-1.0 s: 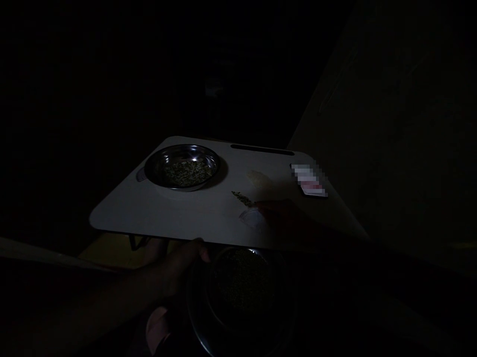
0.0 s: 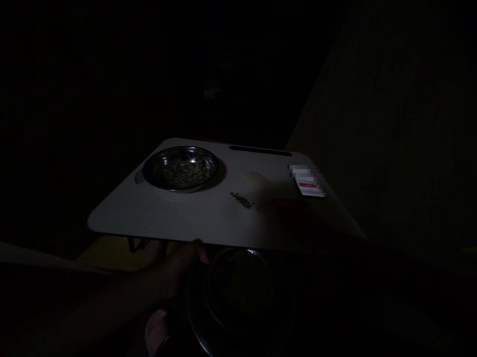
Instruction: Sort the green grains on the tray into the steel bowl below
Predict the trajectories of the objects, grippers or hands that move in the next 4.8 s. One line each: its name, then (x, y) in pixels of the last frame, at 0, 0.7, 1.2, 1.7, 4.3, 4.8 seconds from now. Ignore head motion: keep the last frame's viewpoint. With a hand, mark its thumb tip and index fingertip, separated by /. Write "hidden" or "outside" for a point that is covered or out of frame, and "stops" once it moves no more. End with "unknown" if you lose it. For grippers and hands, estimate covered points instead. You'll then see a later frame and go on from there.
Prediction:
small shiny scoop: (264, 212) (261, 211) (262, 210) (261, 206) (260, 205) (261, 197)
right hand: (276, 209)/(265, 204) (273, 210)/(262, 207) (274, 207)/(264, 206) (271, 202)/(264, 203) (271, 201)/(260, 199) (271, 191)/(262, 192)

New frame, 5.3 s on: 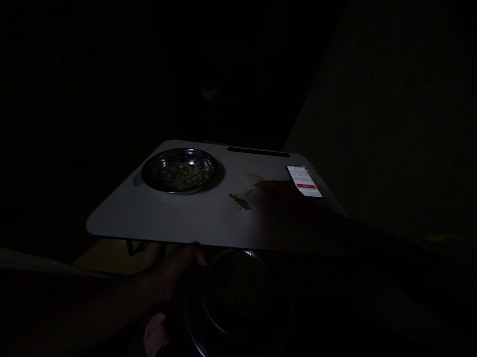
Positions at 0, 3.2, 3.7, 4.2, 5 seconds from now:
small shiny scoop: (253, 195) (246, 211) (245, 211) (248, 210) (249, 208)
right hand: (263, 189)/(253, 190) (256, 206)/(244, 203) (255, 207)/(244, 203) (260, 207)/(248, 203) (260, 204)/(250, 202)

